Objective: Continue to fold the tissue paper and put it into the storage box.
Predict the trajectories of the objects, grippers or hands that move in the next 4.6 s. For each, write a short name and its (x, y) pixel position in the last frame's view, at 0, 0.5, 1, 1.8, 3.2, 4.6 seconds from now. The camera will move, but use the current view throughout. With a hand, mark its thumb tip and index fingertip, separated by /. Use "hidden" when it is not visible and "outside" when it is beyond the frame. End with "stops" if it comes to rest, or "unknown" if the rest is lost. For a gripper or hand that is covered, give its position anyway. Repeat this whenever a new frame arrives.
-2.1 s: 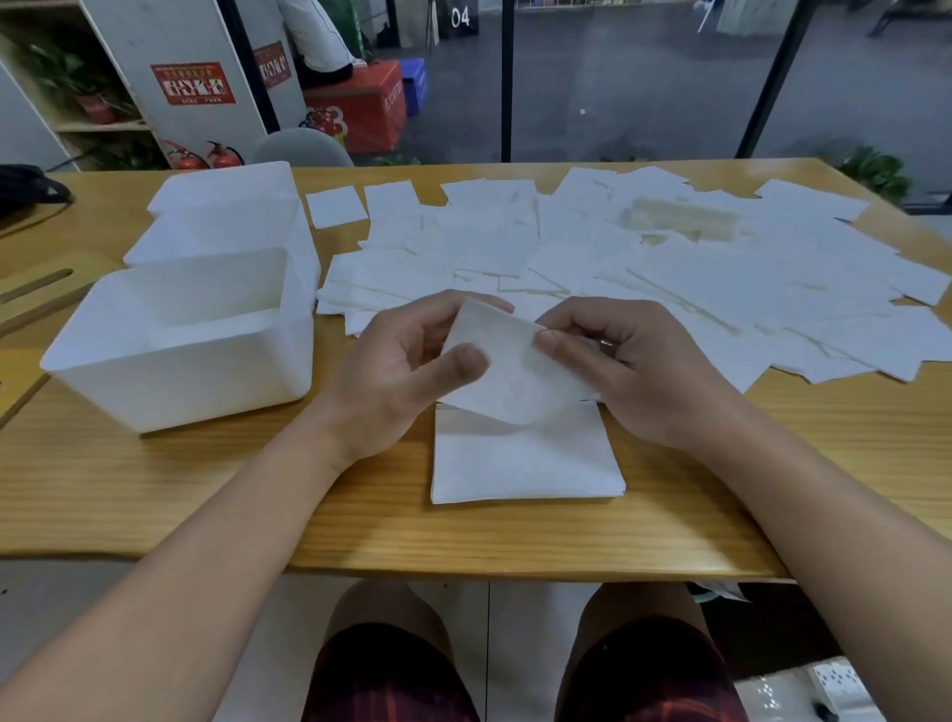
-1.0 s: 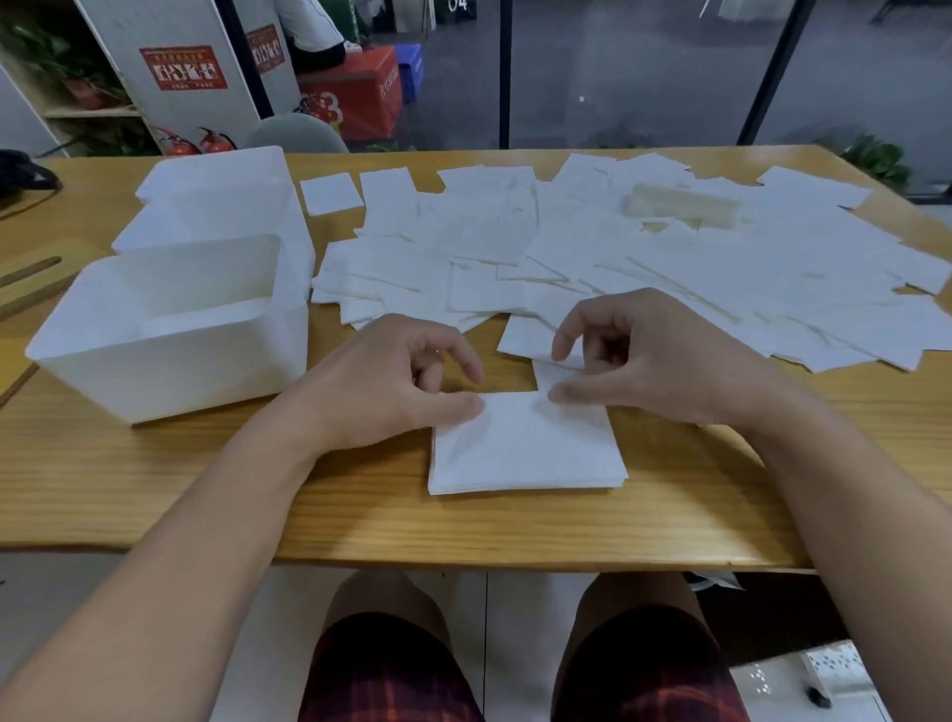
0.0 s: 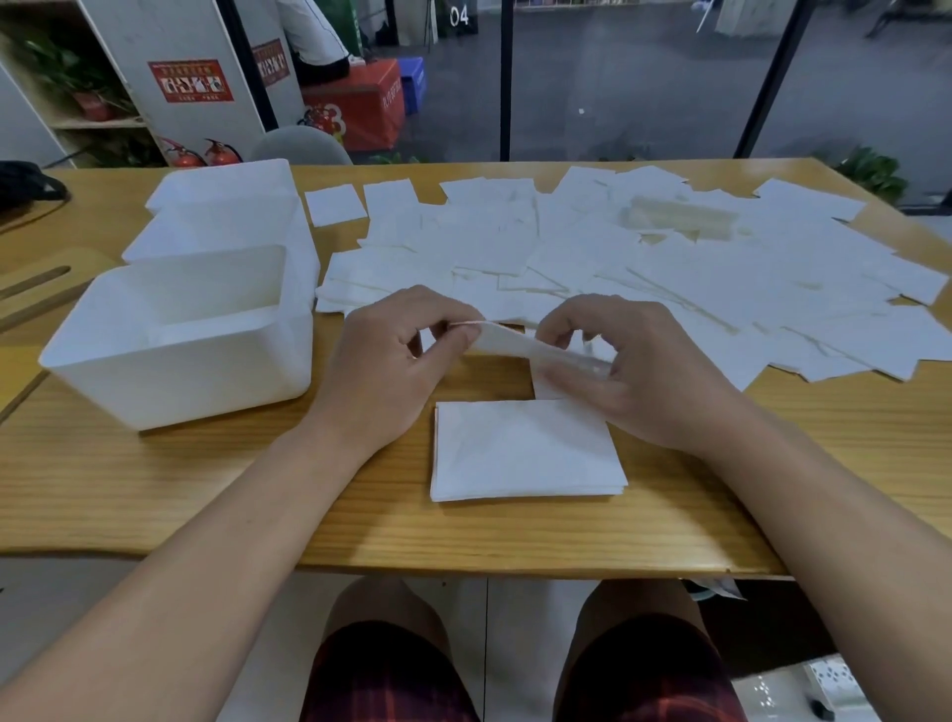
white tissue sheet: (528, 347) (534, 432) (526, 445) (526, 445) hidden hidden
white tissue sheet: (550, 383) (550, 383) (550, 383) (510, 365) (518, 413) (518, 413)
left hand: (467, 331)/(477, 326) (464, 376)/(502, 339) (467, 391)/(489, 382) (495, 349)/(494, 320) (461, 371)/(475, 364) (465, 287)/(474, 296)
right hand: (545, 362)/(545, 351) (576, 379)/(554, 356) (561, 373)/(558, 371) (559, 343)/(523, 336) (549, 401)/(545, 372) (503, 301)/(504, 310)

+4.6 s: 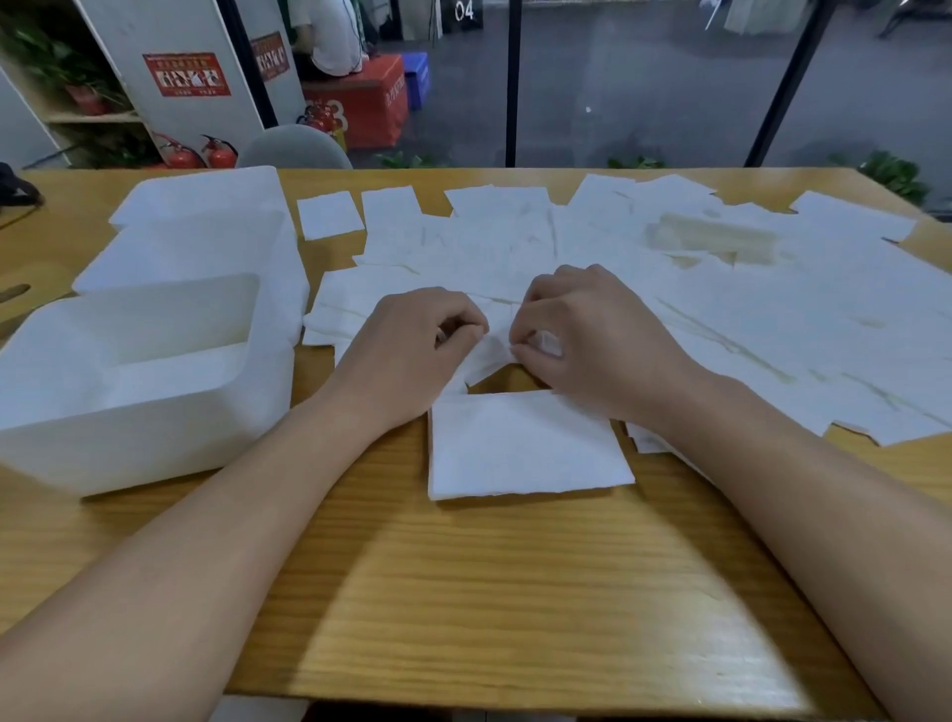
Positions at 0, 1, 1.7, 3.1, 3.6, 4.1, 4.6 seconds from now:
white tissue sheet: (503, 330) (517, 323) (541, 410) (528, 439) stops
left hand: (475, 322)/(486, 333) (481, 317)/(483, 314) (486, 352)/(498, 329) (474, 360)/(476, 357) (481, 357)/(485, 339) (478, 320)/(483, 314) (460, 294)/(467, 289)
right hand: (519, 340)/(520, 350) (525, 358)/(519, 325) (572, 345)/(555, 345) (569, 362)/(556, 359) (555, 343)/(552, 355) (537, 342)/(528, 321) (567, 300)/(554, 294)

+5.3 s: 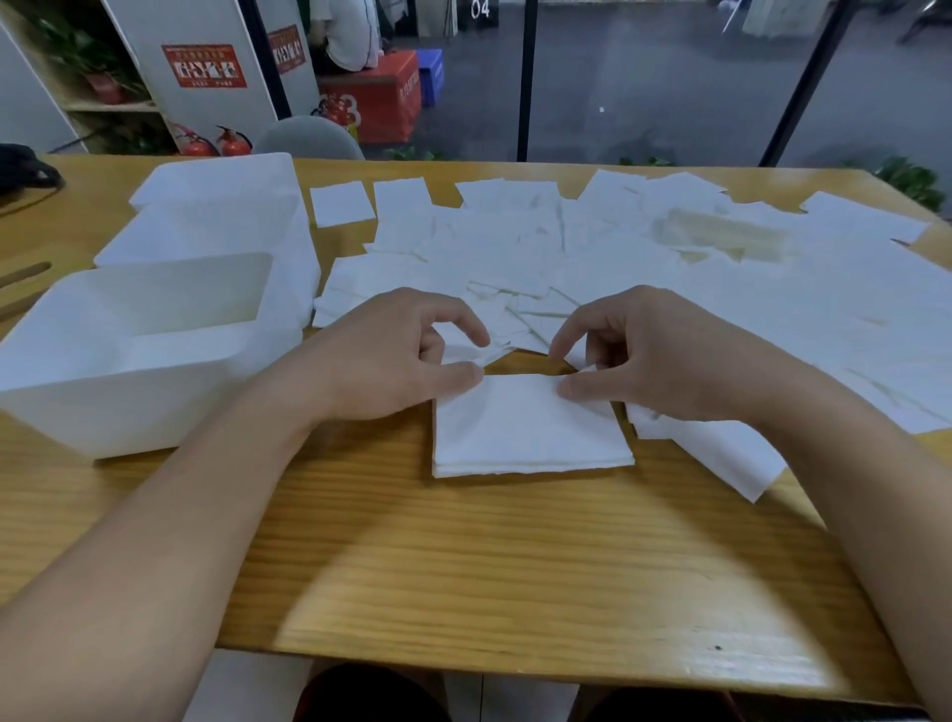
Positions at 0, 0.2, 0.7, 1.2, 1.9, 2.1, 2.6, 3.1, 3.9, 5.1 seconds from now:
white tissue sheet: hidden (479, 343) (470, 344) (498, 339) (511, 311) (515, 308) (527, 306) (529, 421) (531, 430) (531, 430)
white tissue sheet: hidden hidden hidden hidden hidden hidden hidden (479, 351) (483, 341) (541, 363)
left hand: (479, 360)/(487, 342) (467, 332)/(466, 315) (454, 334)/(458, 343) (488, 319)/(495, 327) (486, 302)/(493, 292) (479, 291)/(488, 291) (477, 279)/(484, 296) (476, 376)/(510, 334) (474, 328)/(471, 343) (486, 310)/(497, 293)
right hand: (562, 381)/(562, 363) (553, 360)/(559, 358) (545, 369)/(548, 378) (530, 367)/(514, 291) (572, 290)/(566, 296) (578, 286)/(549, 254) (586, 262)/(579, 270) (569, 377)/(571, 378) (548, 360)/(549, 356) (585, 317)/(575, 312)

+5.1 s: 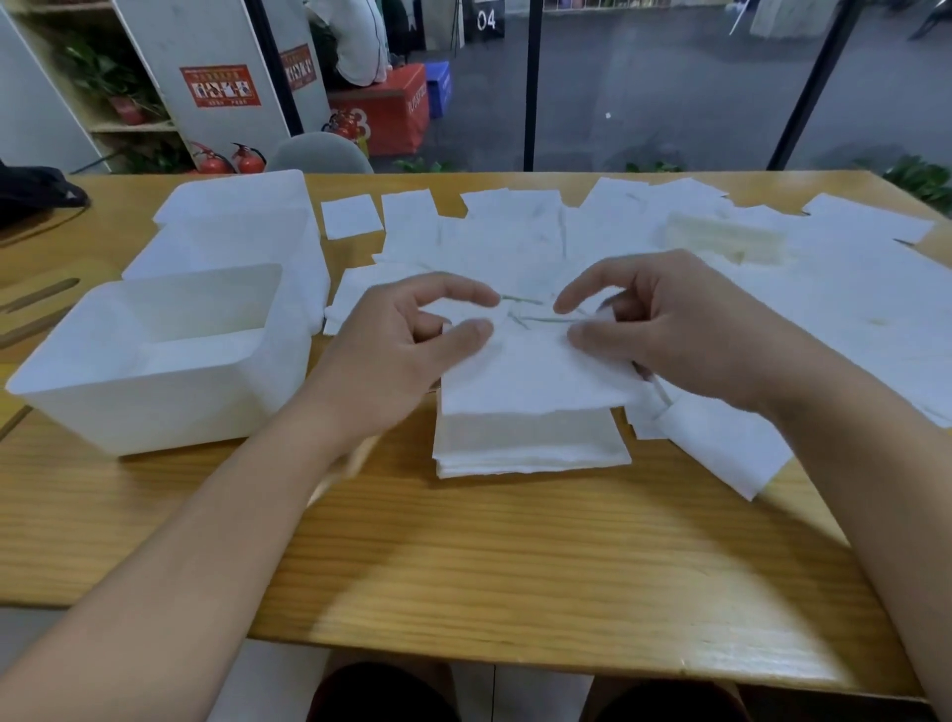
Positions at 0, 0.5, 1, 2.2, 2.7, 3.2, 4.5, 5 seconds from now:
stack of folded white tissues: (531, 453) (531, 453) (533, 436) (473, 460) (471, 464) (465, 466) (356, 454) (94, 350)
white tissue sheet: (538, 366) (531, 421) hidden hidden hidden hidden hidden hidden
left hand: (485, 316)/(497, 300) (490, 361)/(480, 344) (512, 420)/(488, 324) (432, 448)/(388, 336) (438, 451)/(386, 342) (425, 458)/(401, 366) (272, 438)/(237, 360) outside
right hand: (581, 321)/(571, 317) (551, 387)/(552, 352) (538, 449)/(567, 415) (513, 441)/(533, 353) (576, 363)/(543, 351) (563, 373)/(525, 362) (475, 445)/(502, 374) (257, 339)/(237, 330)

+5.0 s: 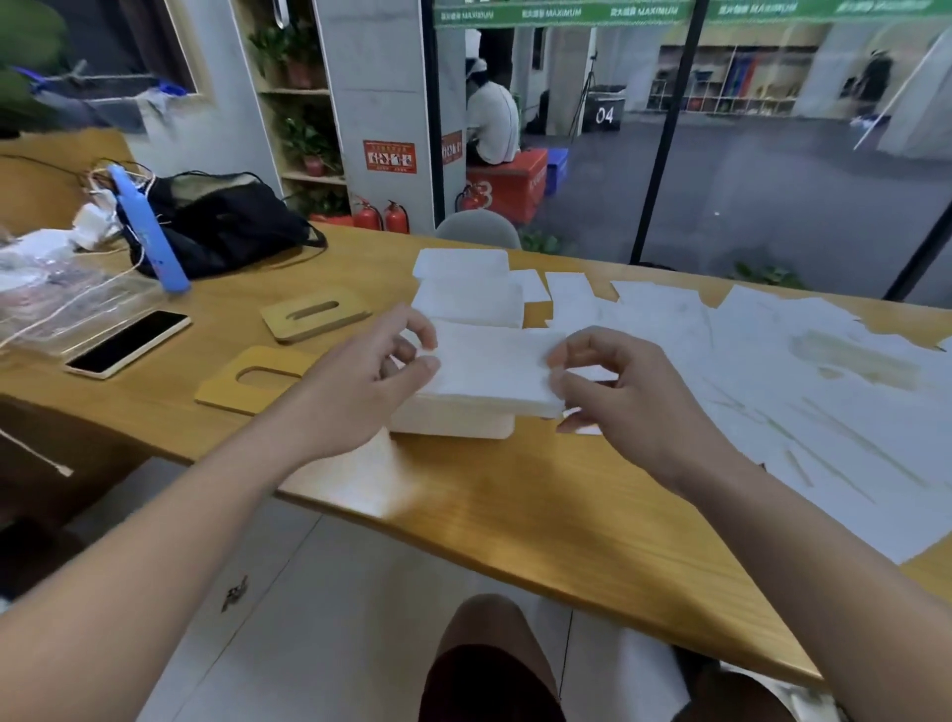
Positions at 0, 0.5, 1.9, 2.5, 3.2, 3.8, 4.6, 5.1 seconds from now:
stack of folded white tissues: (488, 368) (452, 359) (461, 365) stops
white tissue sheet: hidden hidden hidden (681, 394) (669, 379) (679, 393) (686, 396) (682, 475)
left hand: (438, 359)/(435, 351) (421, 362)/(416, 349) (644, 391)/(639, 392) (664, 367)/(669, 358) (659, 358)/(657, 341) (656, 377)/(659, 368) (689, 400)/(687, 394) (676, 425)/(676, 424)
right hand: (562, 377)/(554, 370) (484, 352)/(484, 348) (666, 412)/(668, 397) (703, 380)/(703, 371) (707, 388)/(703, 395) (720, 380)/(719, 385) (723, 390)/(720, 398) (709, 441)/(713, 438)

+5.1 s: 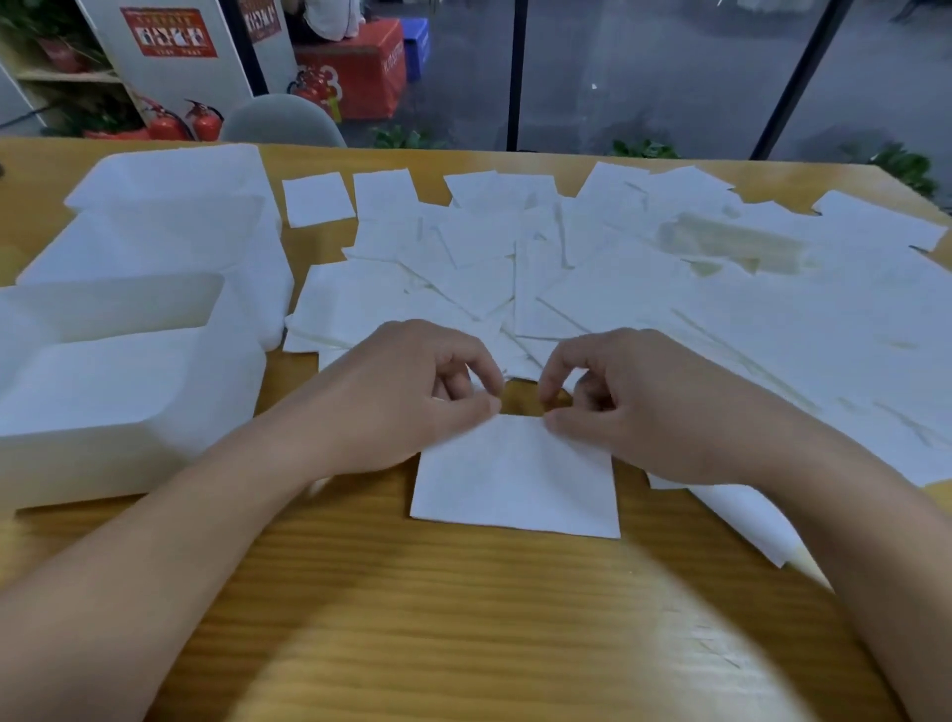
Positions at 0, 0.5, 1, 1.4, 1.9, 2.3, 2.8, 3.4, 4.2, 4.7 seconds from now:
white tissue sheet: (516, 475) (498, 477) (496, 487) stops
white tissue sheet: hidden hidden (438, 400) (438, 400) (438, 400) (434, 390) (445, 395) (473, 361) (514, 466) (495, 487)
left hand: (502, 399)/(503, 397) (473, 374)/(462, 357) (448, 356)/(463, 363) (427, 381)/(471, 372) (433, 414)/(443, 386) (437, 396)/(434, 404) (473, 374)/(465, 385) (481, 344)/(481, 350) (463, 406)/(459, 399) (439, 423)/(437, 422)
right hand: (551, 412)/(555, 409) (513, 456)/(535, 440) (510, 450)/(505, 439) (512, 446)/(505, 440) (509, 448)/(498, 434) (505, 443)/(493, 433) (469, 398)/(473, 381) (511, 336)/(514, 341) (545, 400)/(545, 391) (539, 425)/(546, 411)

